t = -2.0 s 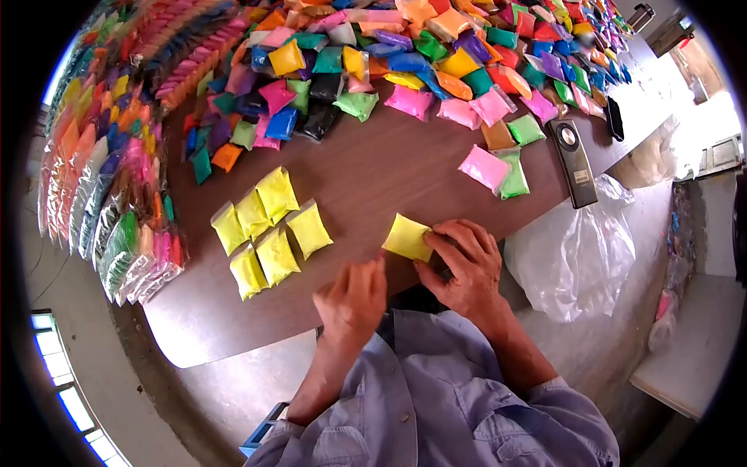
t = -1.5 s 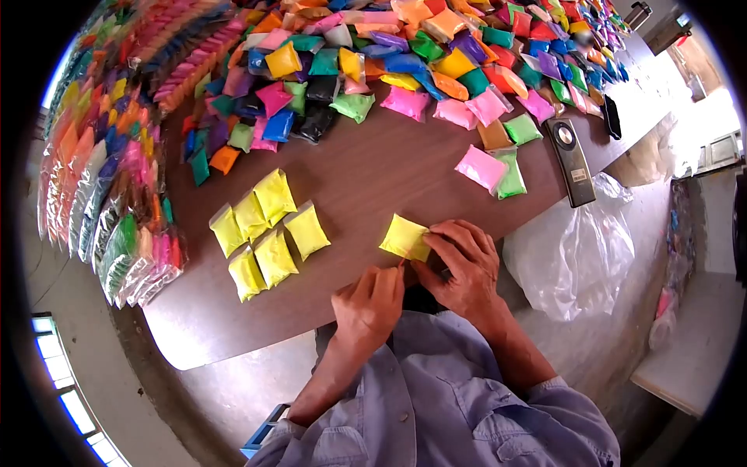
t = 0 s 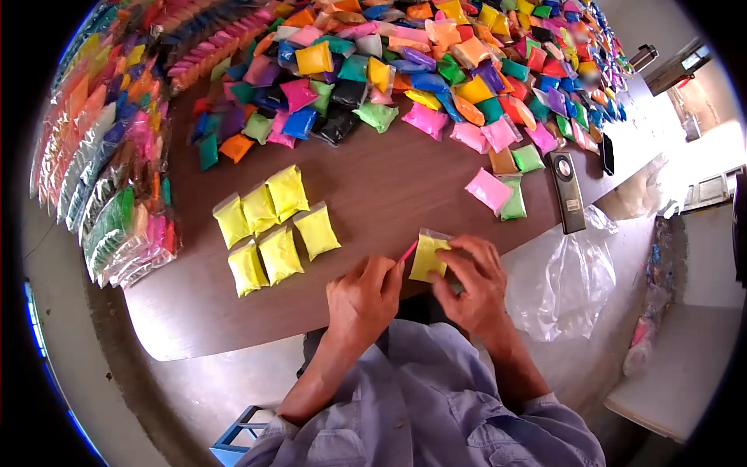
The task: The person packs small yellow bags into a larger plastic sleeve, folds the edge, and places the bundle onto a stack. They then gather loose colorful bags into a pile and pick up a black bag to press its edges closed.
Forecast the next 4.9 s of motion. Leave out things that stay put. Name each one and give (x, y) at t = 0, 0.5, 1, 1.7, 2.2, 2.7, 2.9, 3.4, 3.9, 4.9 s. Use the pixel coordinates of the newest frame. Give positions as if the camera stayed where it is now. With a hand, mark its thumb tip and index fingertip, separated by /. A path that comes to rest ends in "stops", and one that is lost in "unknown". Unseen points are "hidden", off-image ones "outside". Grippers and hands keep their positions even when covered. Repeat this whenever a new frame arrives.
yellow clay packet: (428, 257) (438, 249) (438, 251) (438, 253) (439, 247) (434, 246) (432, 244) (434, 241) (438, 239) (383, 246)
pink plastic tool: (407, 252) (421, 251) (430, 244) (441, 235) (405, 233) (431, 253) (440, 254) (451, 244) (455, 241) (193, 276)
left hand: (398, 265)/(390, 273) (412, 258)/(401, 263) (425, 249)/(416, 252) (430, 246)/(419, 249) (391, 244)/(381, 251) (416, 263)/(409, 264) (425, 264)/(419, 263) (436, 256)/(427, 260) (439, 250)/(429, 253) (193, 285)/(196, 291)
right hand: (440, 272)/(443, 255) (434, 282)/(439, 269) (445, 281)/(442, 272) (444, 281)/(445, 272) (437, 276)/(446, 263) (457, 259)/(463, 249) (448, 265)/(454, 257) (444, 268)/(449, 260) (443, 265)/(450, 258) (394, 248)/(405, 235)

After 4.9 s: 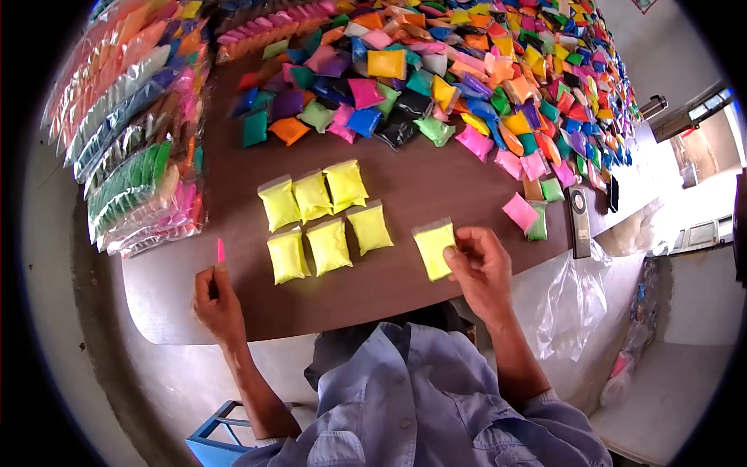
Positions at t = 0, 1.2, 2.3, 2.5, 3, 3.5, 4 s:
yellow clay packet: (435, 249) (362, 233) stops
pink plastic tool: (221, 256) (225, 256) (209, 273) stops
large translucent plastic bag: (567, 301) (567, 301) (567, 301) (567, 301) (570, 301) (557, 304) (551, 293)
left hand: (218, 265)/(219, 273) (222, 269)/(222, 271) (178, 257)/(168, 243) (275, 267)/(264, 240) (457, 297)/(461, 290) (478, 312)/(488, 298) (481, 311)/(487, 299)
right hand: (446, 252)/(454, 242) (385, 244)/(396, 222) (548, 283)/(548, 282) (574, 294)/(580, 292) (542, 300)/(554, 300) (512, 297)/(522, 291) (505, 276)/(505, 269)

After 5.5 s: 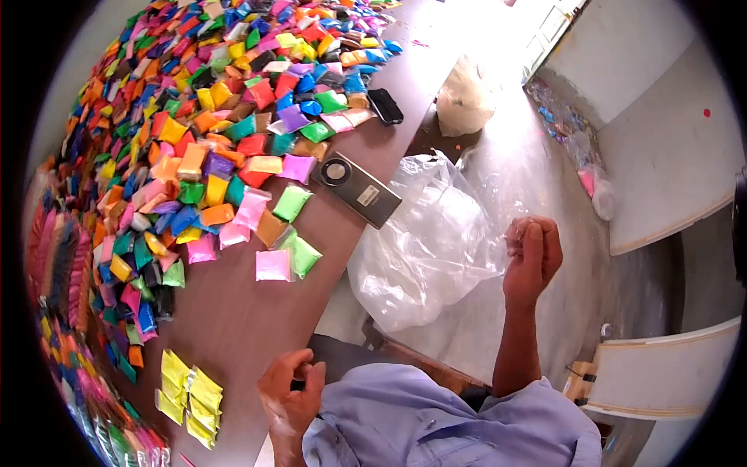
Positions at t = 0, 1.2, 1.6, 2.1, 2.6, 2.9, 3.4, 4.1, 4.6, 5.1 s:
clear plastic sleeve: (490, 228) (327, 286) (302, 389) (264, 305) (262, 303) (248, 308) (249, 315) (245, 318) (259, 353) (252, 355)
left hand: (321, 364)/(307, 354) outside/(281, 462) (229, 358)/(207, 336) (213, 340)/(214, 342) (222, 378)/(201, 364) (279, 381)/(255, 351) (289, 376)/(282, 360) (306, 387)/(287, 361) (207, 347)/(178, 325) (198, 320)/(189, 319)
right hand: (531, 225)/(520, 227) (328, 228)/(312, 232) (261, 311)/(257, 318) (293, 370)/(278, 331) (285, 326)/(275, 311) (276, 332)/(266, 314) (255, 263)/(254, 261) (246, 252)/(249, 247) (239, 305)/(239, 306) (250, 327)/(246, 319)

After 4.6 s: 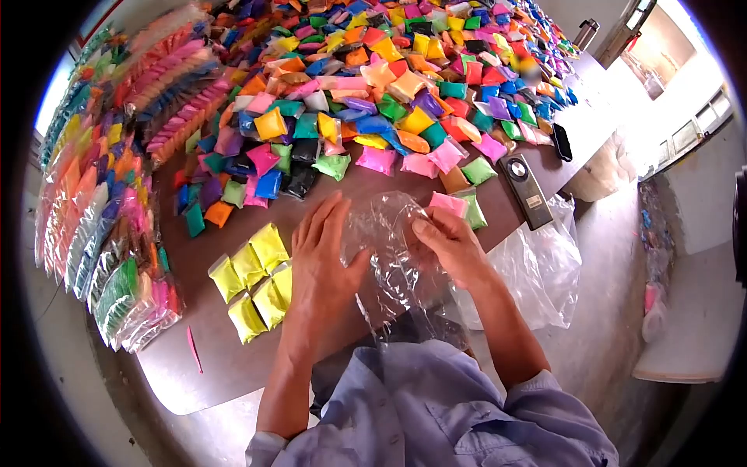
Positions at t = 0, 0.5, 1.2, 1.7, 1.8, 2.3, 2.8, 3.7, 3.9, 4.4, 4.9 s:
clear plastic sleeve: (399, 274) (389, 273) (389, 279) (390, 278) (393, 273) (382, 252) (374, 233) (363, 210) (362, 212) (381, 221) (378, 222)
left hand: (355, 242)/(350, 204) (351, 214)/(342, 208) (362, 225)/(354, 220) (365, 220)/(355, 220) (358, 219)/(354, 218) (323, 208)/(312, 193) (405, 275)/(401, 272) (390, 246)/(394, 218) (390, 246)/(389, 217) (378, 205)/(367, 176) (365, 221)/(345, 187)
right hand: (415, 223)/(405, 225) (406, 248)/(400, 240) (406, 264)/(405, 258) (409, 264)/(403, 261) (416, 251)/(411, 249) (414, 215)/(408, 223) (400, 196)/(400, 200) (422, 264)/(421, 226) (418, 261)/(417, 227) (420, 264)/(421, 233) (417, 259)/(424, 227)

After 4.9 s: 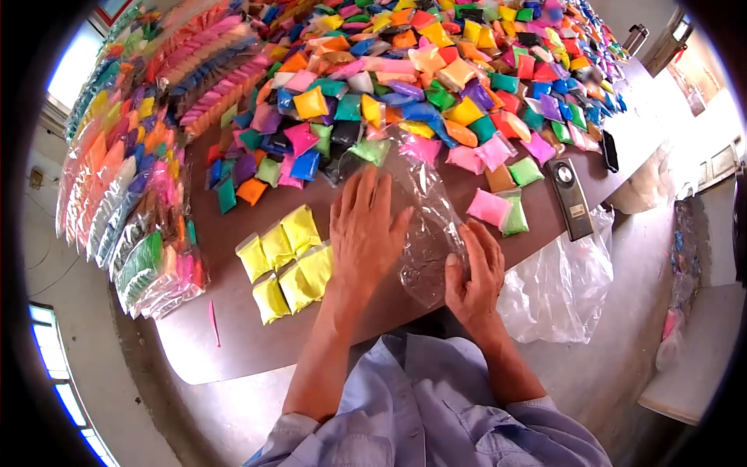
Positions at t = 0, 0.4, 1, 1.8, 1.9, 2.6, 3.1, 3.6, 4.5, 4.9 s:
yellow clay packet: (317, 269) (317, 269) (318, 270) (378, 244) (379, 238) (445, 266) (457, 265) (459, 265) (446, 271) (448, 271)
clear plastic sleeve: (418, 216) (400, 215) stops
left hand: (404, 214)/(386, 176) (411, 277)/(401, 246) (318, 278)/(303, 250) (367, 251)/(354, 246) (365, 247)/(353, 243) (421, 275)/(423, 264) (432, 281)/(438, 267) (441, 282)/(444, 270) (336, 275)/(321, 256) (332, 277)/(320, 256)
right hand: (453, 258)/(465, 227) (447, 260)/(458, 229) (449, 261)/(460, 234) (435, 267)/(453, 239) (436, 268)/(455, 239) (443, 273)/(464, 238) (472, 264)/(468, 242) (472, 256)/(468, 240) stops

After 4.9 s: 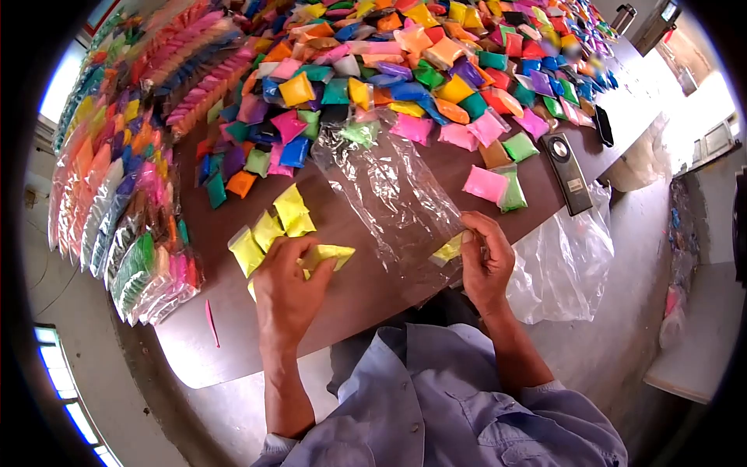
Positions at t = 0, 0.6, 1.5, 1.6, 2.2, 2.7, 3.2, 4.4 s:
yellow clay packet: (329, 255) (416, 236) (454, 233) (453, 233) (440, 240) stops
yellow clay packet: (292, 282) (292, 282) (292, 282) (292, 282) (292, 282) (297, 287) (303, 322) (442, 219)
clear plastic sleeve: (393, 201) (393, 195) (388, 196) (386, 197) (392, 199) (388, 210) (388, 208) (390, 185)
left hand: (328, 264)/(314, 243) (409, 244)/(397, 235) (437, 249)/(438, 236) (438, 252)/(440, 238) (295, 287)/(282, 273) (291, 301)/(287, 283) (282, 324)/(280, 314) (417, 234)/(424, 218)
right hand: (468, 234)/(465, 220) (469, 234)/(467, 219) (465, 231)/(465, 214) (465, 232)/(466, 215) (461, 230)/(463, 217) (462, 232)/(464, 218) (462, 229)/(462, 218) (457, 228)/(458, 204)

